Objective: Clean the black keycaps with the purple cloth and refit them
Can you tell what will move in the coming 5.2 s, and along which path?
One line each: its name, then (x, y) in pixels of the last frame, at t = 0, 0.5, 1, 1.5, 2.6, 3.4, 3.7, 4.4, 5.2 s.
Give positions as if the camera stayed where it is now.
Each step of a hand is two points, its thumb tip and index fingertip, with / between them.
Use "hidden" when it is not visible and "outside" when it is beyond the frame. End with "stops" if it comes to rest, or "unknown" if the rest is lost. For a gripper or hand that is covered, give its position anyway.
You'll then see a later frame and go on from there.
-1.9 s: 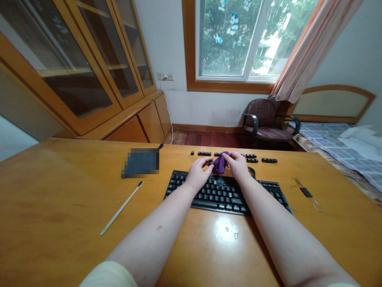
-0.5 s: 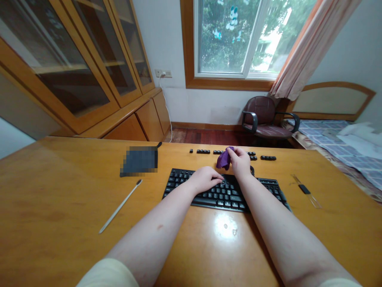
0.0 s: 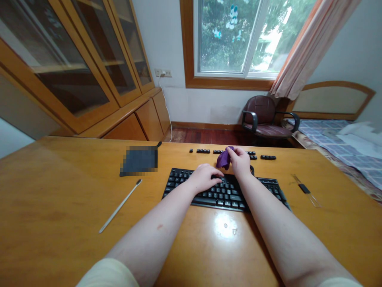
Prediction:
purple cloth: (224, 159) (231, 159) (238, 158) hidden (223, 160) (223, 161) (225, 161) (215, 168) (215, 169)
small black keycap: hidden hidden (229, 157) (229, 157) (212, 162) stops
left hand: (222, 181)/(223, 178) (222, 180)/(221, 182) (221, 181)/(219, 184) (218, 171)/(216, 177) (213, 165)/(215, 160) (212, 162)/(210, 161) stops

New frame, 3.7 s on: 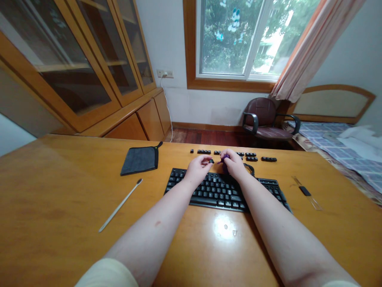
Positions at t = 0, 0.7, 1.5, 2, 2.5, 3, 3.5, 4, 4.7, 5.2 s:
purple cloth: (225, 162) (215, 168) (215, 170) (215, 170) (213, 168) (212, 170) (213, 170) (214, 168) (215, 171) (214, 168)
right hand: (225, 159)/(219, 156) (215, 164)/(212, 157) (216, 162)/(215, 161) (216, 161)/(216, 159) (216, 160)/(214, 157) (214, 163)/(214, 161) (215, 162)/(215, 161) (215, 161)/(215, 158) (214, 163)/(215, 163) (219, 159)/(217, 158)

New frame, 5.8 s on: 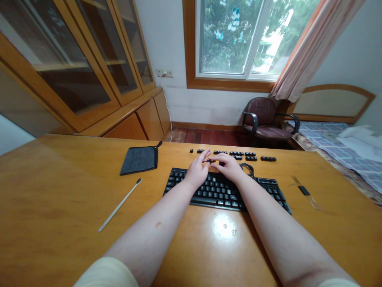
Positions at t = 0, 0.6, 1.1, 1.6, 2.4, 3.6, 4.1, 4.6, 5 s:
small black keycap: (210, 161) (214, 161) (216, 162) (224, 177) (223, 179) (224, 180) hidden hidden hidden
small black keycap: hidden hidden hidden (232, 158) (232, 158) (232, 162) (213, 161) (211, 158) (216, 163)
left hand: (209, 164)/(209, 150) (211, 164)/(214, 157) (212, 165)/(214, 159) (212, 166)/(217, 165) (212, 166)/(217, 166) (212, 167)/(217, 166) (212, 163)/(213, 159) (211, 162)/(212, 156) (215, 167)/(216, 161)
right hand: (212, 165)/(208, 160) (215, 163)/(214, 160) (219, 164)/(217, 161) (226, 180)/(224, 178) (223, 180)/(225, 178) (232, 162)/(231, 160) (216, 163)/(212, 159) (224, 155)/(218, 150) (218, 154)/(219, 152)

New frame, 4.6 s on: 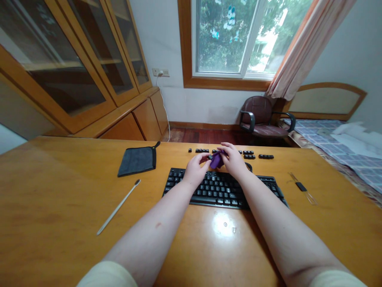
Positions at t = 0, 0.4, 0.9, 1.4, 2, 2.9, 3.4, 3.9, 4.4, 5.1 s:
purple cloth: (216, 160) (219, 159) (214, 163) (215, 165) (215, 166) (214, 164) (215, 166) (213, 164) (213, 168) (215, 167)
right hand: (223, 154)/(217, 149) (216, 153)/(218, 151) (215, 162)/(214, 155) (214, 160)/(211, 158) (216, 160)/(212, 158) (213, 158)/(211, 156) (214, 158)/(212, 158) (214, 159)/(212, 156) (212, 160)/(213, 159) (215, 157)/(214, 157)

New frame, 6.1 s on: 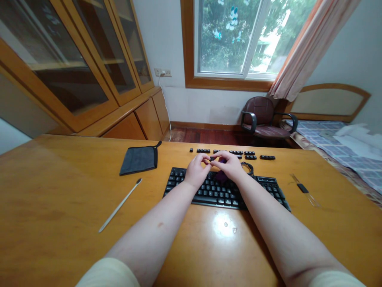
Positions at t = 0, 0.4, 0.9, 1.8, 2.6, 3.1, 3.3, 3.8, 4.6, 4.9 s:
purple cloth: (221, 175) (252, 182) (250, 184) (246, 185) (247, 185) (247, 185) (244, 184) hidden hidden hidden
small black keycap: (212, 159) (229, 171) (230, 177) (229, 179) (229, 179) (229, 179) (229, 179) (229, 180) hidden hidden
wide black keycap: hidden hidden (238, 157) (238, 157) (238, 157) (238, 157) (238, 157) (238, 156) (222, 153) (219, 164)
left hand: (211, 164)/(209, 159) (214, 165)/(216, 164) (214, 165)/(216, 165) (214, 165)/(216, 165) (214, 165)/(215, 165) (214, 165)/(216, 164) (214, 165)/(216, 165) (214, 165)/(216, 165) (215, 164)/(214, 153) (218, 168)/(219, 161)
right hand: (212, 161)/(212, 157) (231, 173)/(230, 170) (232, 179)/(230, 177) (231, 182)/(229, 178) (231, 181)/(229, 177) (230, 180)/(229, 177) (230, 181)/(231, 176) (241, 155)/(239, 153) (227, 156)/(224, 152) (225, 168)/(220, 162)

